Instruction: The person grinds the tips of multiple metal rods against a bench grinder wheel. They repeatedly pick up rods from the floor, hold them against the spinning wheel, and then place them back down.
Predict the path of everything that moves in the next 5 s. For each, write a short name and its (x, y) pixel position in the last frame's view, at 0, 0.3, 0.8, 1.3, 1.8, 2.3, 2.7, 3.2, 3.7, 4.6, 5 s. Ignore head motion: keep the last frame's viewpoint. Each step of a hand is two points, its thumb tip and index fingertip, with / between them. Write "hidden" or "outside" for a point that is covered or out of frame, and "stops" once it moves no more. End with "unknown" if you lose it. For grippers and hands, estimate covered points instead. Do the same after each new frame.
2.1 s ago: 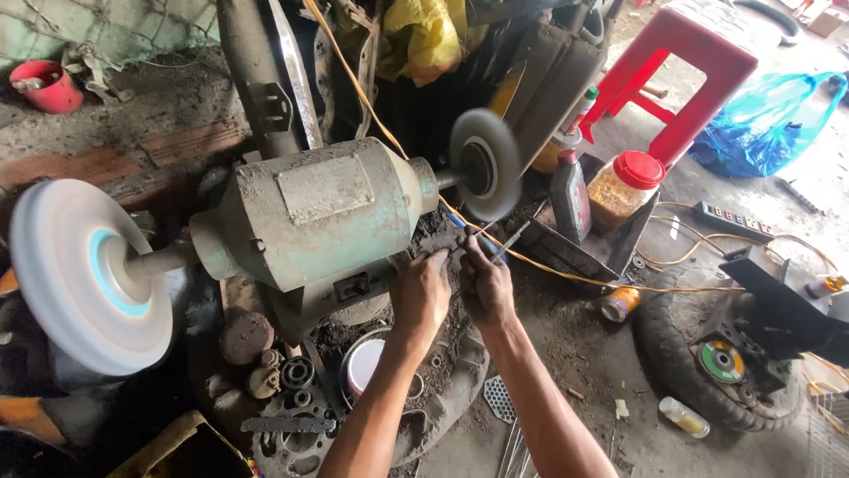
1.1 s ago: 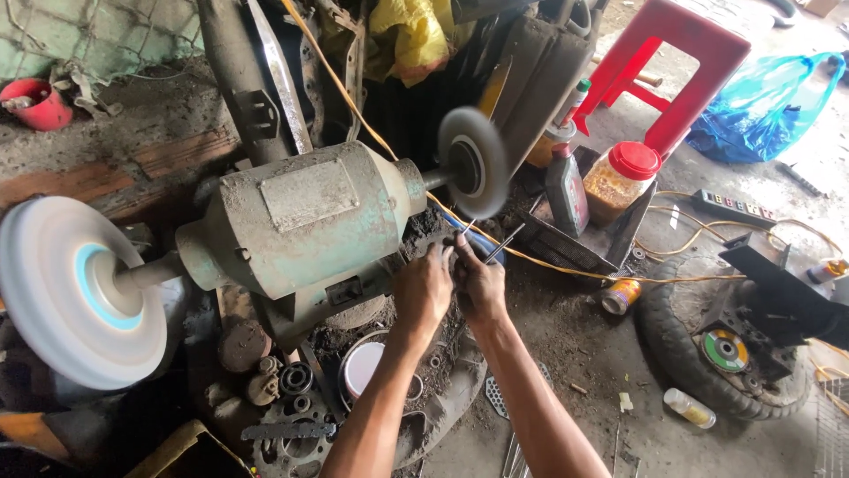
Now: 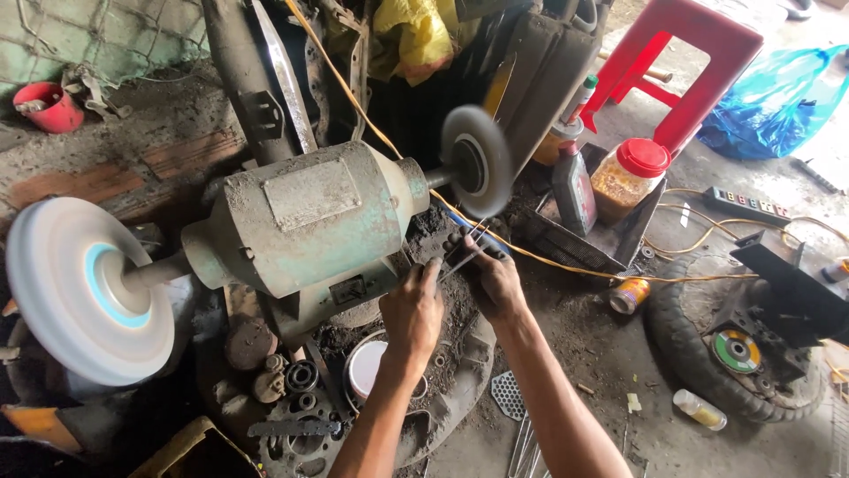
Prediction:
thin metal spoke: (464, 260) (470, 270) (472, 261) (489, 273) (492, 271) (459, 243) (462, 245) (466, 251) (536, 368) outside outside
thin metal spoke: (462, 242) (460, 244) (459, 246) (472, 292) (476, 270) (458, 238) (458, 243) (453, 245) (510, 345) hidden hidden
left hand: (434, 281)/(438, 262) (435, 274)/(437, 257) (441, 272)/(441, 270) (481, 312)/(471, 309) (463, 307)/(463, 294) (442, 269)/(444, 261) (445, 279)/(448, 273) (446, 281)/(448, 281) (517, 374)/(513, 374) (526, 466)/(527, 463) (529, 461)/(520, 451)
right hand: (465, 231)/(461, 229) (465, 231)/(464, 230) (469, 232)/(466, 233) (495, 274)/(489, 265) (486, 266)/(480, 260) (459, 241)/(459, 236) (455, 240)/(459, 238) (458, 243)/(464, 246) (526, 359)/(533, 358) outside outside

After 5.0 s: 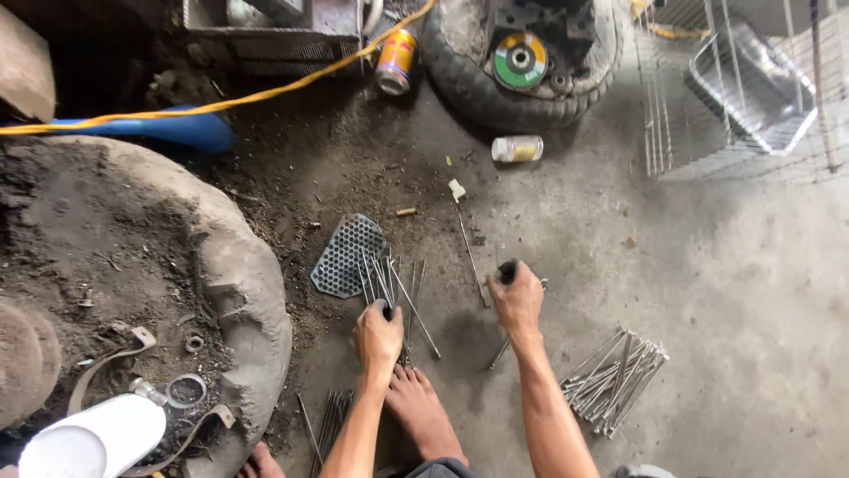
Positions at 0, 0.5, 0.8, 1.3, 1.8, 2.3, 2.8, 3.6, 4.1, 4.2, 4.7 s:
thin metal spoke: (470, 252) (474, 246) (422, 255) (122, 224) (16, 210) (6, 201) outside (103, 353) (144, 341) (161, 339) (265, 331)
left hand: (398, 310)/(389, 304) (422, 295)/(413, 294) (404, 279)/(401, 260) (68, 293)/(68, 271) outside outside outside/(37, 297) (104, 352)/(145, 352) (84, 385)/(91, 353) (100, 379)/(113, 353) (188, 360)/(200, 341)
right hand: (490, 276)/(504, 269) (472, 265)/(490, 242) (408, 273)/(407, 268) (66, 249)/(66, 231) outside outside outside (130, 319)/(72, 320) (221, 334)/(182, 299) (234, 336)/(204, 306) (305, 328)/(274, 327)

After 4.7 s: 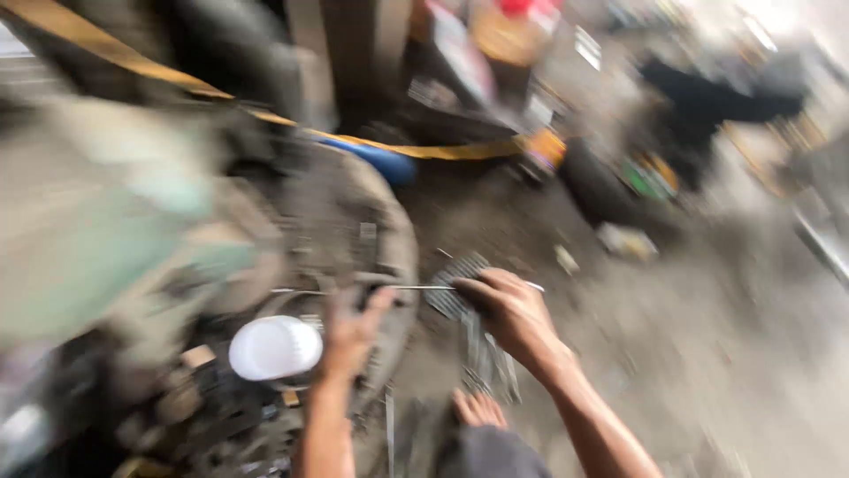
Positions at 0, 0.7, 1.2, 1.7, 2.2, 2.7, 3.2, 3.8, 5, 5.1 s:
thin metal spoke: (444, 287) (607, 388) hidden hidden hidden hidden hidden hidden hidden hidden
left hand: (390, 289)/(393, 282) (483, 339)/(483, 350) (489, 345)/(479, 329) (481, 342)/(476, 331) (497, 339)/(491, 326) (498, 342)/(493, 324) (478, 339)/(474, 322) (522, 374)/(517, 368) (484, 364)/(481, 361) (483, 366)/(483, 362)
right hand: (473, 293)/(454, 284) (596, 404)/(607, 407) (571, 383)/(584, 377) (515, 348)/(515, 338) (525, 344)/(525, 337) (531, 346)/(531, 337) (527, 341)/(529, 335) (529, 337)/(534, 332) (519, 358)/(504, 356) (520, 362)/(503, 358)

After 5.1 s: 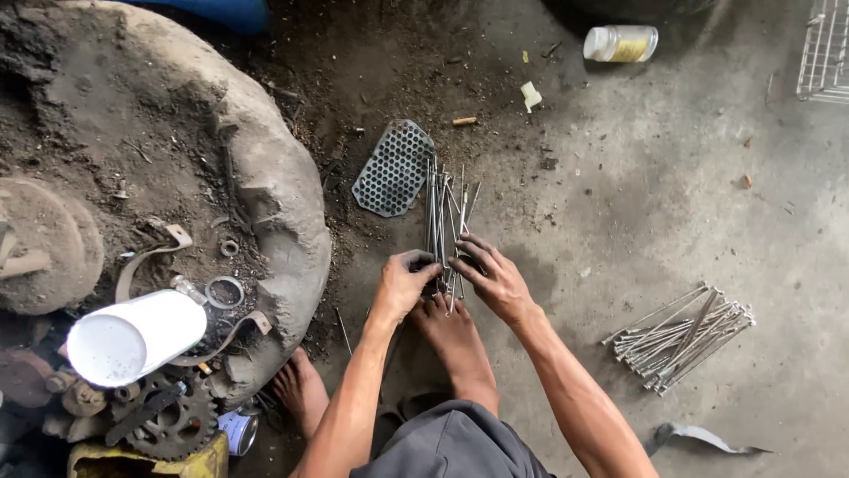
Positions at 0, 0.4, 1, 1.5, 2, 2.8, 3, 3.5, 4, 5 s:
bundle of shiny metal spokes: (444, 232) (444, 232) (449, 217) (449, 218) (474, 224) (560, 267) (581, 267) (608, 251) (611, 234) (601, 243)
left hand: (438, 266)/(438, 260) (442, 266)/(442, 261) (468, 254)/(431, 233) (456, 247)/(431, 226) (473, 253)/(451, 226) (527, 283)/(528, 265) (546, 309)/(539, 295) (497, 263)/(479, 261) (338, 389)/(346, 387) (385, 375)/(380, 359)
right hand: (474, 263)/(450, 263) (475, 249)/(449, 243) (482, 246)/(479, 233) (464, 266)/(467, 258) (492, 243)/(484, 234) (566, 247)/(547, 264) (597, 238)/(575, 250) (601, 239)/(610, 232) (561, 232)/(579, 226) (430, 319)/(418, 300)

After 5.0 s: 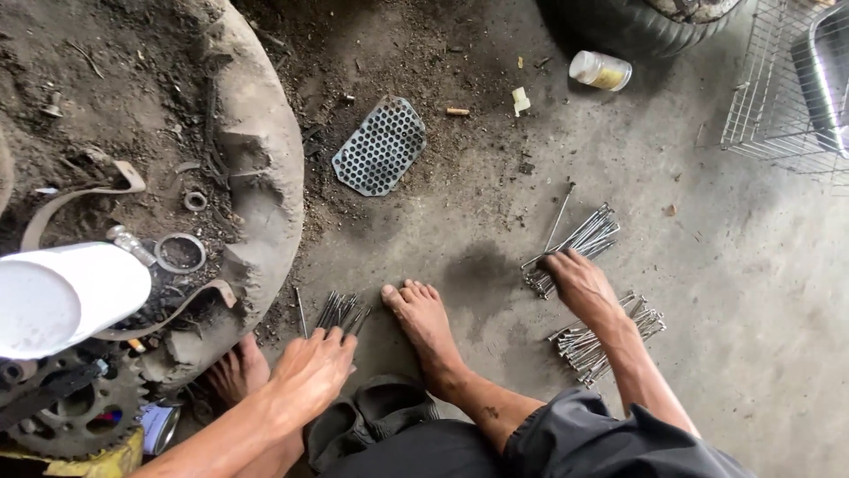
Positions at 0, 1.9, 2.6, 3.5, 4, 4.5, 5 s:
bundle of shiny metal spokes: (573, 248) (591, 300) (591, 300) hidden hidden hidden hidden
bundle of dark metal spokes: (338, 325) hidden (330, 196) (56, 270) outside (13, 193) (34, 178)
thin metal spoke: hidden hidden (385, 133) outside outside outside outside
left hand: (350, 364)/(345, 347) (395, 279)/(393, 269) (344, 181)/(341, 176) outside/(23, 179) outside (18, 156)/(57, 136) (67, 150)/(127, 188)
right hand: (400, 309)/(388, 289) (433, 267)/(438, 247) (368, 156)/(366, 153) outside outside outside outside

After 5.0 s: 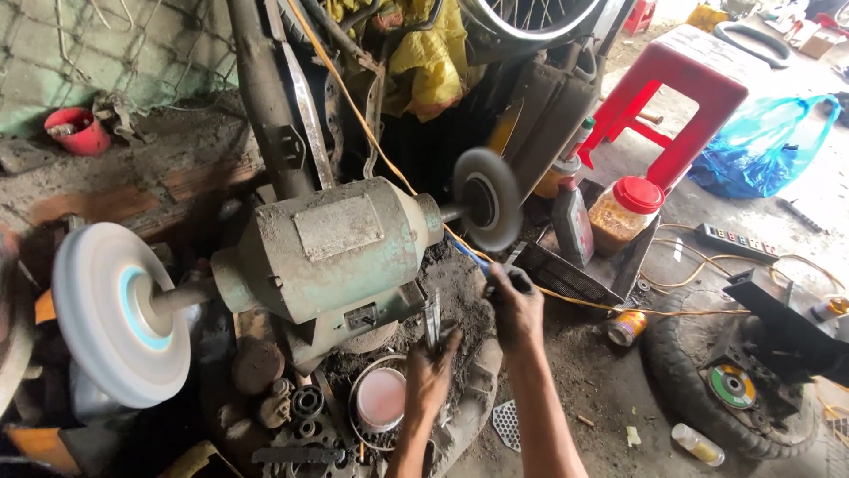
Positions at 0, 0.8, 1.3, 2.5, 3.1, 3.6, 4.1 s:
bundle of dark metal spokes: (432, 339) (441, 337) (439, 333) (437, 355) (456, 331) (439, 335) (443, 337)
thin metal spoke: (501, 272) (519, 289) (509, 277) (517, 279) (514, 293) (512, 271) (519, 268)
left hand: (457, 336)/(448, 359) (454, 325)/(455, 330) (451, 330)/(451, 334) (451, 332)/(458, 345) (475, 310)/(474, 342) (456, 325)/(444, 361) (463, 327)/(463, 350)
right hand: (495, 266)/(494, 273) (491, 289)/(486, 290) (484, 278)/(477, 271) (478, 278)/(479, 281) (479, 290)/(477, 299) (486, 272)/(480, 272) (482, 268)/(485, 269)

